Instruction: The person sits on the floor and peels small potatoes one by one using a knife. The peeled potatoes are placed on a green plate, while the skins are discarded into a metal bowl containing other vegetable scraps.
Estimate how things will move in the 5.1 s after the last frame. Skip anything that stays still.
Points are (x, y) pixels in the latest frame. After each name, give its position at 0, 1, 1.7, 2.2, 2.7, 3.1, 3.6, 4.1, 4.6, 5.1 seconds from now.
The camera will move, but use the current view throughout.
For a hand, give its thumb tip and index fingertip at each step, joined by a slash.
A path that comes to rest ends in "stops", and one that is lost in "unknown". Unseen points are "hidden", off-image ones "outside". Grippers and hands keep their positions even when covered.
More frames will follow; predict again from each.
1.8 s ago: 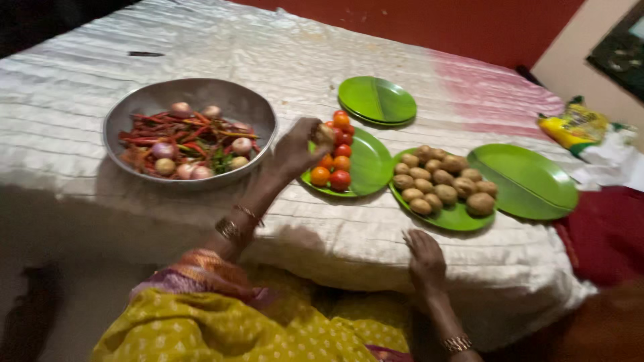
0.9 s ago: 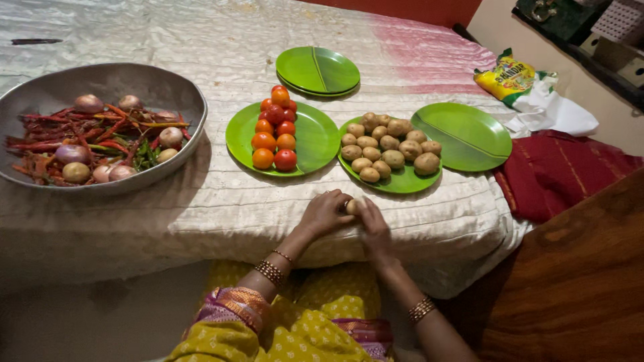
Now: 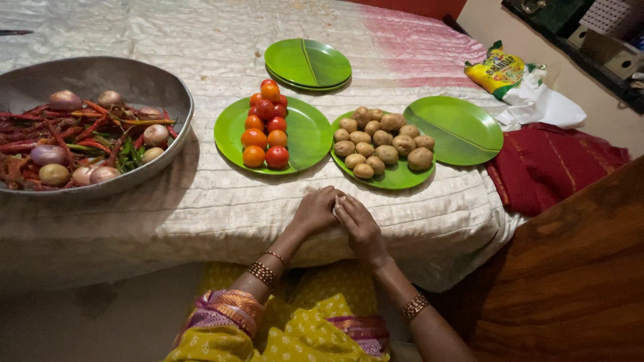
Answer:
small white tissue piece: (336, 207) (347, 203) (340, 207) (362, 204) hidden hidden hidden (341, 209) (348, 208) (354, 206)
right hand: (344, 219)/(338, 205) (353, 219)/(350, 199) (351, 221)/(343, 204) (363, 215)/(364, 196) (352, 218)/(350, 198) (364, 216)/(360, 195) (360, 217)/(356, 197) (352, 221)/(344, 206) (356, 224)/(345, 203) (357, 219)/(354, 197)

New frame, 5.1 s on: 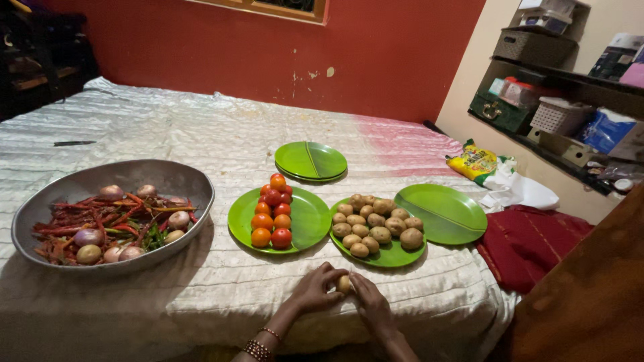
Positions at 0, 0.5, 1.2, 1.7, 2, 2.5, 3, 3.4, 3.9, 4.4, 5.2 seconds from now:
small white tissue piece: (352, 282) (341, 276) (339, 285) (366, 272) (371, 270) (362, 276) (341, 277) (356, 279) (335, 273) stops
right hand: (356, 295)/(351, 272) (349, 295)/(343, 279) (353, 297)/(341, 279) (373, 286)/(372, 265) (375, 279)/(374, 265) (369, 284)/(365, 267) (345, 292)/(335, 275) (358, 286)/(353, 265) (346, 291)/(333, 272) stops

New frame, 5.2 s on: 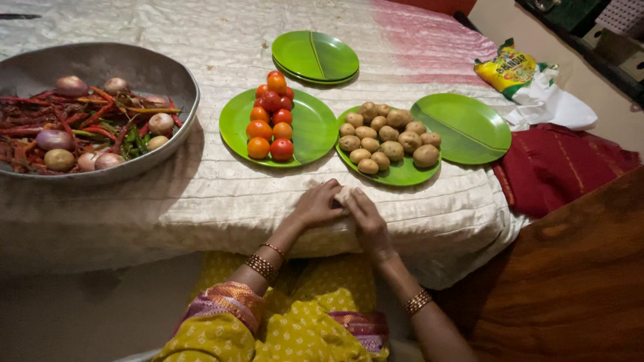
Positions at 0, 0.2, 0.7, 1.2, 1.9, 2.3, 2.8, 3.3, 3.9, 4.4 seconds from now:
small white tissue piece: (343, 195) (335, 199) (360, 196) (337, 202) (357, 197) (350, 198) (341, 200) (368, 192) (350, 195) (351, 193)
right hand: (355, 208)/(346, 192) (346, 216)/(332, 202) (361, 207)/(358, 185) (347, 212)/(341, 197) (356, 207)/(352, 192) (365, 210)/(360, 188) (358, 211)/(347, 198) (366, 205)/(367, 194) (354, 208)/(351, 196) (360, 206)/(356, 190)

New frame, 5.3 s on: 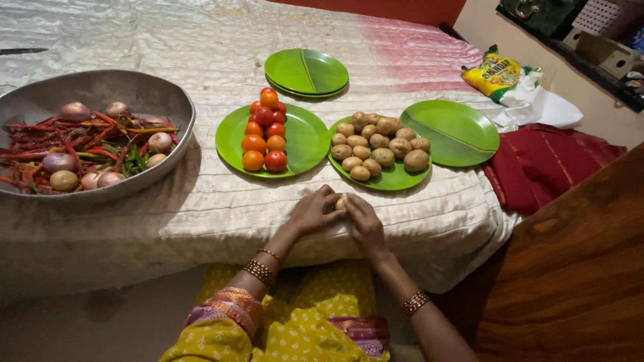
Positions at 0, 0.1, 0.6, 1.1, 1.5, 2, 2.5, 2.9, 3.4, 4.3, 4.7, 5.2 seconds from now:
small white tissue piece: (344, 198) (336, 202) (341, 200) (338, 201) (339, 202) (350, 203) (331, 204) (342, 200) (340, 202) (358, 210) (373, 214) (368, 202)
right hand: (349, 217)/(345, 200) (345, 218)/(336, 205) (343, 215)/(339, 199) (345, 213)/(337, 202) (345, 218)/(338, 202) (354, 212)/(350, 197) (342, 220)/(330, 207) (351, 218)/(342, 194) (347, 225)/(341, 198) (362, 211)/(364, 200) (380, 204)/(378, 193) (366, 208)/(364, 193)

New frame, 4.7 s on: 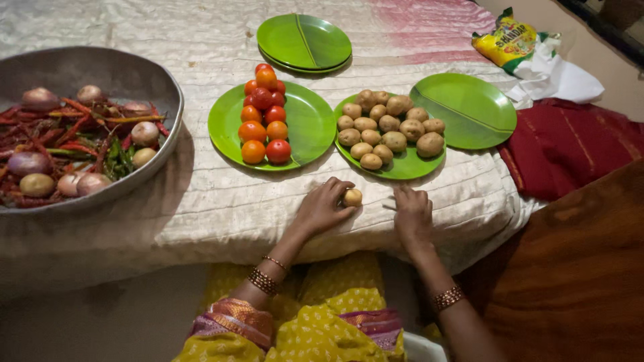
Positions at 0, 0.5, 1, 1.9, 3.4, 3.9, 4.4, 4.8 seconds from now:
small white tissue piece: (389, 204) (383, 191) hidden hidden (373, 194) (356, 202) (368, 195) (364, 196)
left hand: (355, 208)/(351, 187) (356, 208)/(353, 184) (361, 210)/(364, 187) stops
right hand: (397, 193)/(395, 182) (381, 197)/(379, 182) (363, 209)/(360, 192) (359, 214)/(350, 199) (377, 203)/(374, 180) (364, 209)/(356, 192) (370, 204)/(370, 186) (373, 205)/(369, 184)

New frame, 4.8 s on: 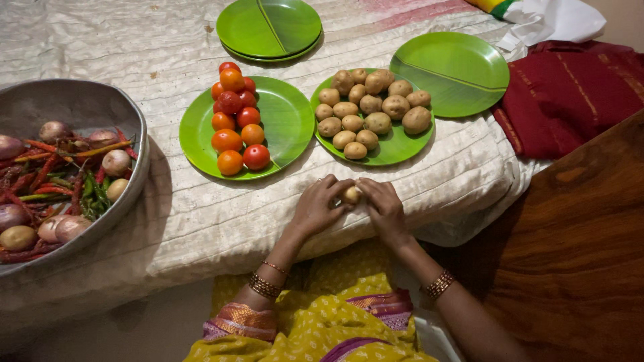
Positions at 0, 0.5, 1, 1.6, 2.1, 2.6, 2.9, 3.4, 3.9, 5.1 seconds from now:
right hand: (365, 197)/(356, 177) (362, 204)/(348, 186) (363, 198)/(357, 177) (350, 208)/(345, 190) (361, 190)/(357, 181) (376, 189)/(373, 180) (360, 199)/(352, 181) (358, 197)/(355, 182) (363, 204)/(355, 181) (373, 195)/(367, 179)

